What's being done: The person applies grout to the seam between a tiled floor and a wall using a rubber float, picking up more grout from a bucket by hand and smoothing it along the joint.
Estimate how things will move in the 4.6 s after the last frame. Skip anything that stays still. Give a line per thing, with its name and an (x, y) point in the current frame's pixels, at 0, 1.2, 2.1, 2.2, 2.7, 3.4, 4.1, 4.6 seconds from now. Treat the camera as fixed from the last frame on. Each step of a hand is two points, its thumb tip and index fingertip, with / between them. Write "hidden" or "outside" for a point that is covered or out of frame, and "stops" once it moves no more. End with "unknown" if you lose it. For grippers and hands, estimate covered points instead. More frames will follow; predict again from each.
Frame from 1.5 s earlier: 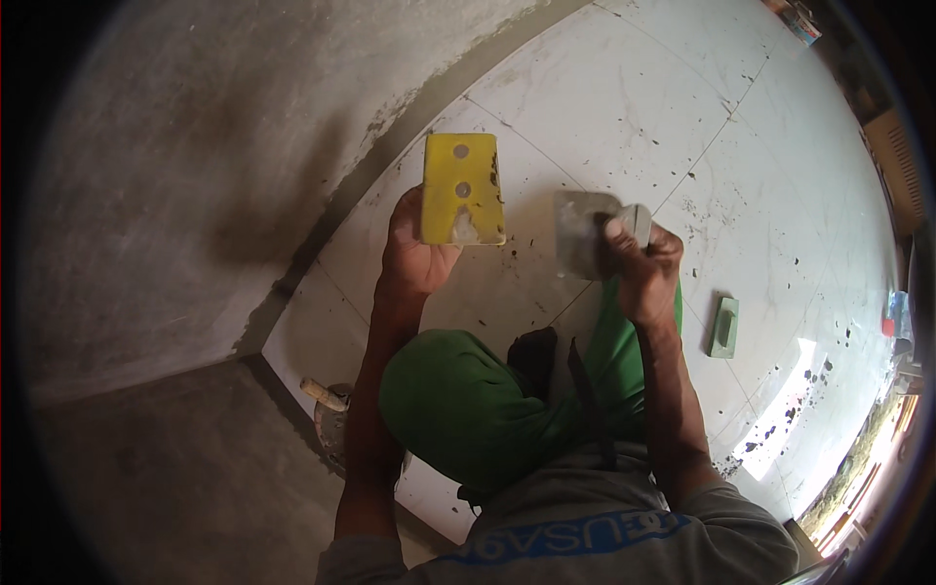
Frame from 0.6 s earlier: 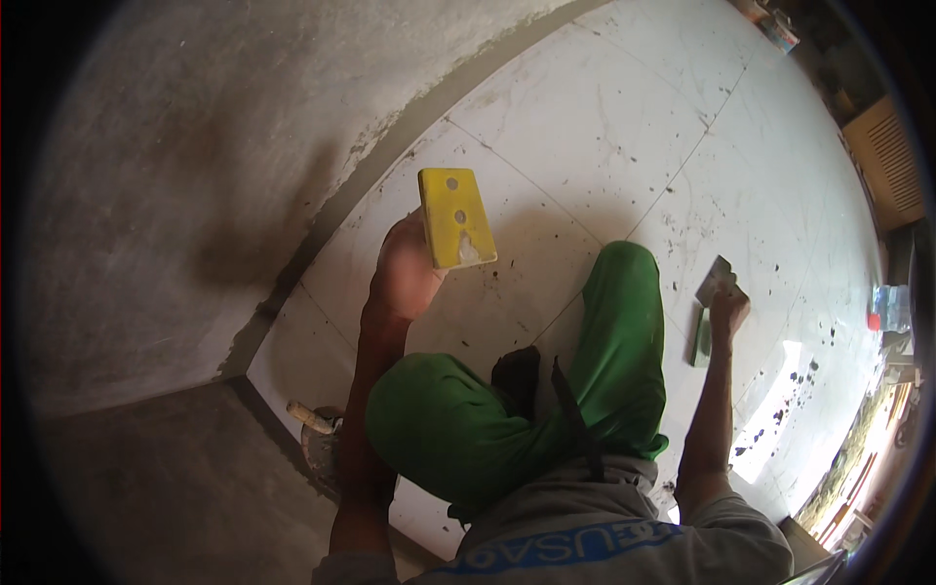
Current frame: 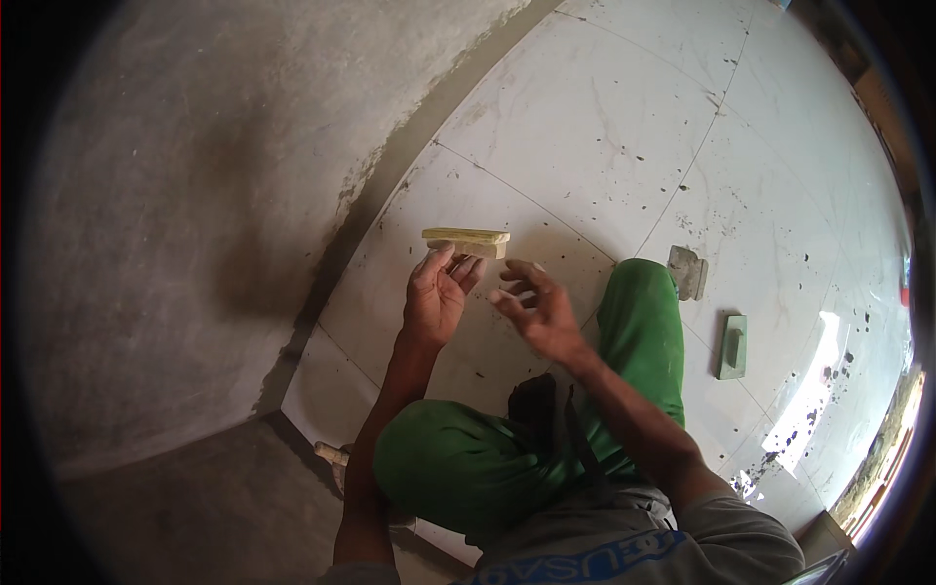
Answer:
yellow rubber grout float: (467, 241) (434, 129) (518, 53) (482, 90) (502, 71) (465, 82) (437, 114) (483, 209)
left hand: (442, 250)/(458, 237) (445, 223)/(423, 210) (458, 226)/(435, 205) (449, 230)/(427, 210) (457, 222)/(436, 202) (449, 225)/(428, 206) (439, 228)/(417, 212) (440, 218)/(415, 208)
right hand: (505, 288)/(513, 266) (439, 128)/(445, 132) (519, 50)/(521, 55) (483, 89)/(490, 94) (501, 68)/(507, 68) (460, 88)/(476, 81) (437, 113)/(455, 107) (485, 189)/(490, 193)

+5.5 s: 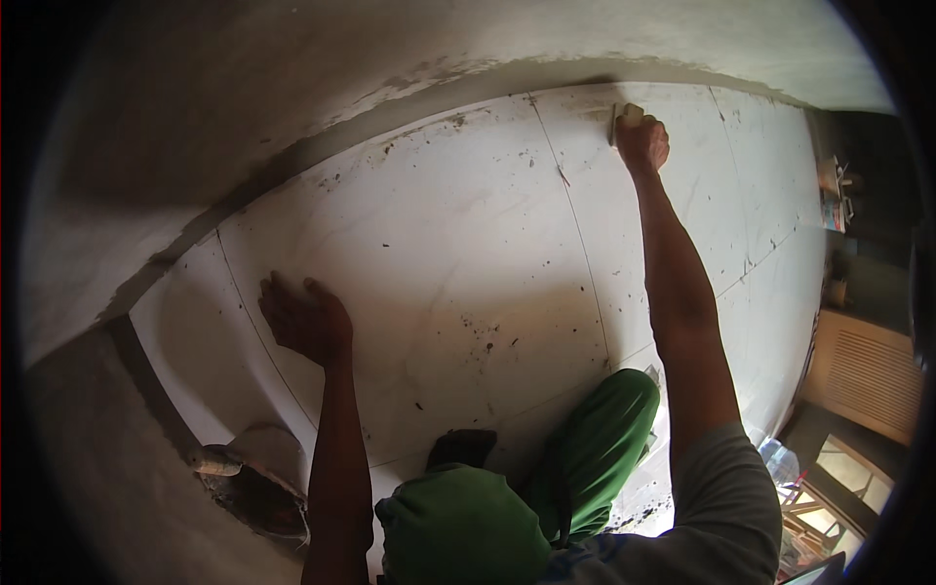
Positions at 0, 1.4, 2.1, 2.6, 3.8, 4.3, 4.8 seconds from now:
yellow rubber grout float: (624, 121) (396, 157) (568, 115) (565, 118) (525, 113) (440, 129) (503, 116)
right hand: (619, 112)/(628, 127) (389, 177)/(402, 169) (562, 118)/(575, 116) (561, 119)/(566, 115) (514, 115)/(526, 113) (434, 136)/(447, 135) (496, 115)/(505, 123)

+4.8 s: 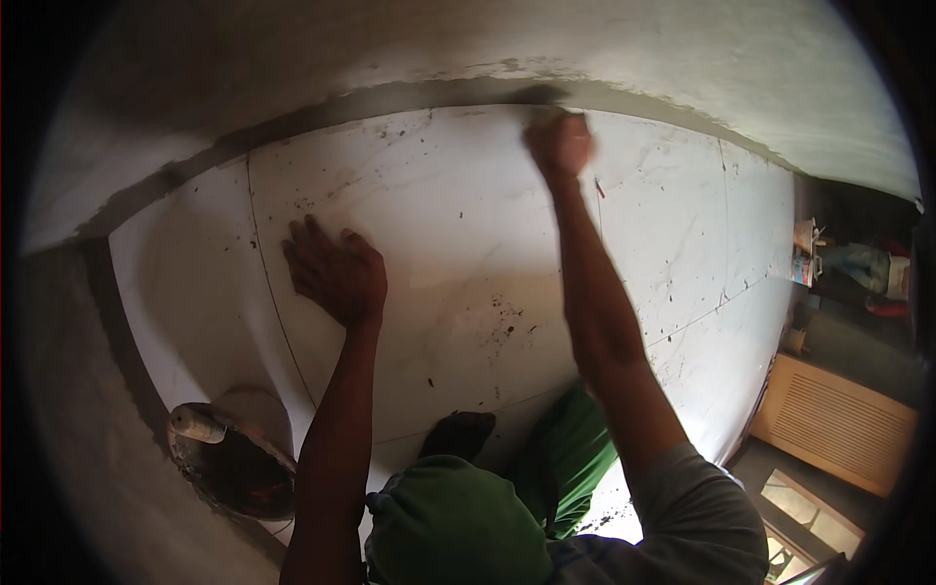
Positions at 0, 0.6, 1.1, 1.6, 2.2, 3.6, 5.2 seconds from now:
yellow rubber grout float: (547, 123) (439, 123) (522, 129) (454, 153) (499, 220) (467, 378) (188, 193)
left hand: (348, 232)/(309, 217) (343, 233)/(304, 219) (339, 238)/(299, 224) (342, 234)/(305, 221) (328, 233)/(291, 221) (408, 419)/(407, 417) (191, 199)/(175, 183)
right hand: (542, 121)/(548, 130) (428, 130)/(433, 118) (517, 122)/(523, 134) (443, 166)/(451, 155) (488, 236)/(504, 225) (479, 393)/(475, 387) (504, 254)/(535, 226)

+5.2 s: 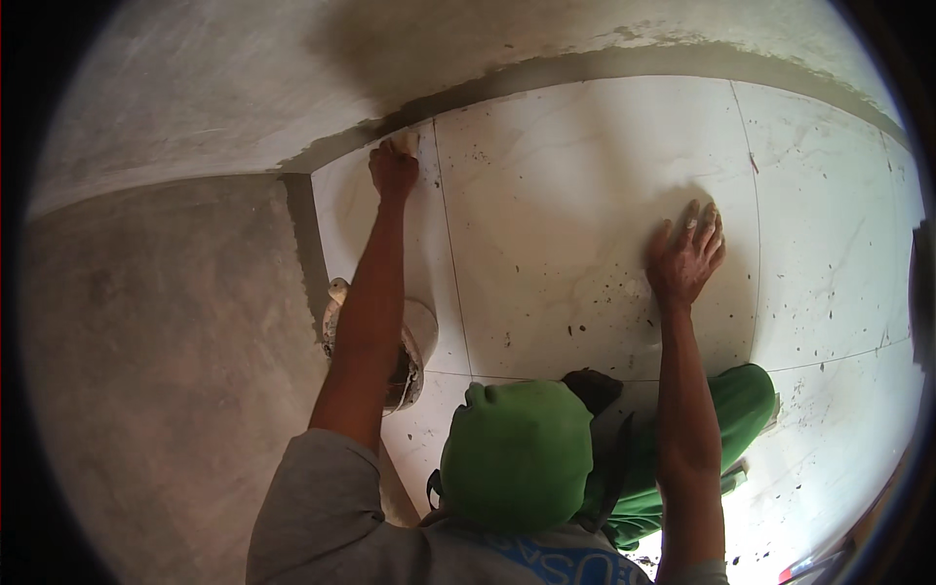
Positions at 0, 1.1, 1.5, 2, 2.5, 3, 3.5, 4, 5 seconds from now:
yellow rubber grout float: (402, 143) (452, 132) (526, 116) (540, 110) (577, 122) (606, 100) (536, 108) (408, 146) (435, 126)
left hand: (404, 148)/(390, 136) (444, 143)/(446, 115) (517, 131)/(519, 99) (529, 126)/(531, 91) (562, 134)/(574, 106) (596, 115)/(600, 82) (526, 128)/(530, 93) (403, 160)/(393, 138) (458, 129)/(428, 128)

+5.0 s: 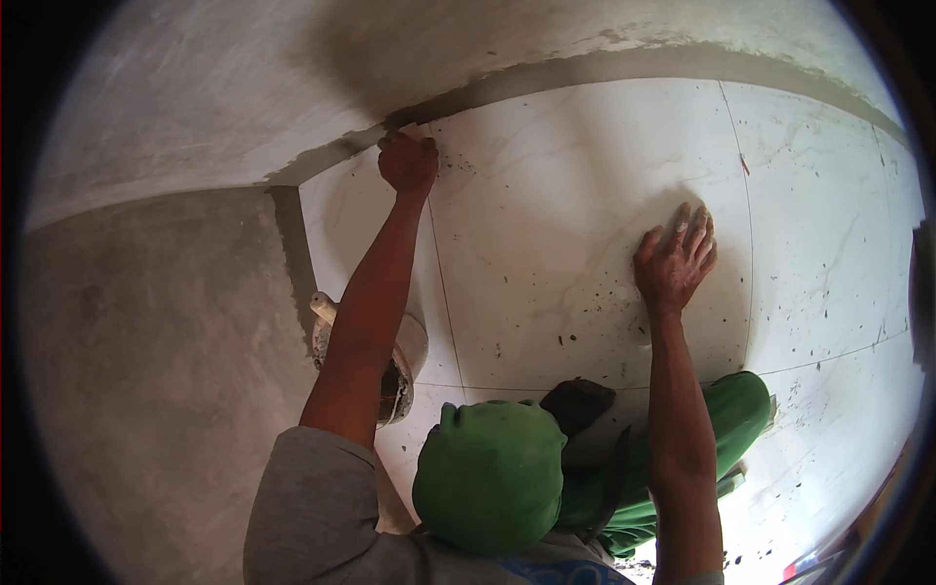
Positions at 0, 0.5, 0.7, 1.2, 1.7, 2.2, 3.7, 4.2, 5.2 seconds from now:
yellow rubber grout float: (409, 136) (622, 168) (504, 177) (571, 201) (491, 319) (520, 286) (533, 291) (472, 167) (400, 131)
left hand: (433, 138)/(402, 138) (616, 179)/(595, 150) (522, 188)/(492, 171) (580, 213)/(558, 184) (501, 329)/(478, 315) (509, 282)/(523, 259) (517, 282)/(543, 260) (453, 161)/(464, 154) (389, 127)/(394, 130)
right hand: (664, 230)/(692, 203) (671, 229)/(697, 203) (668, 229)/(694, 203) (666, 228)/(694, 203) (641, 259)/(668, 229) (575, 291)/(583, 265) (806, 405)/(817, 401) (750, 295)/(764, 286) (742, 239)/(770, 224)

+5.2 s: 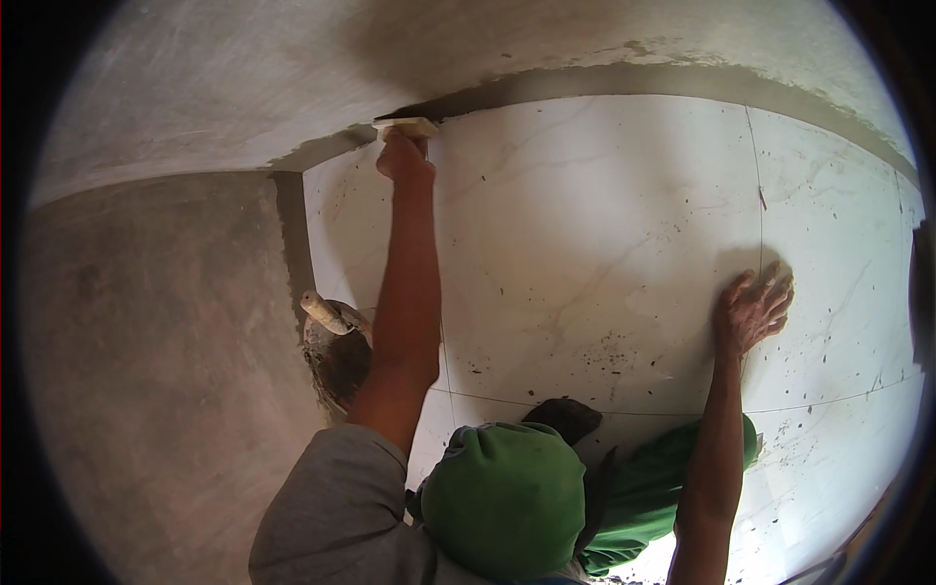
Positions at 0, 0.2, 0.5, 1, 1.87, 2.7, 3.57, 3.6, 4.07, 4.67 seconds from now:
yellow rubber grout float: (407, 127) (416, 125) (492, 110) (465, 118) (322, 152) (504, 115) (550, 99) (578, 100) (433, 115) (400, 130)
left hand: (395, 122)/(401, 126) (416, 117)/(421, 127) (472, 110)/(478, 109) (441, 121)/(435, 125) (312, 149)/(321, 152) (461, 116)/(453, 121) (536, 95)/(523, 106) (559, 94)/(543, 104) (426, 113)/(429, 112) (396, 130)/(401, 127)

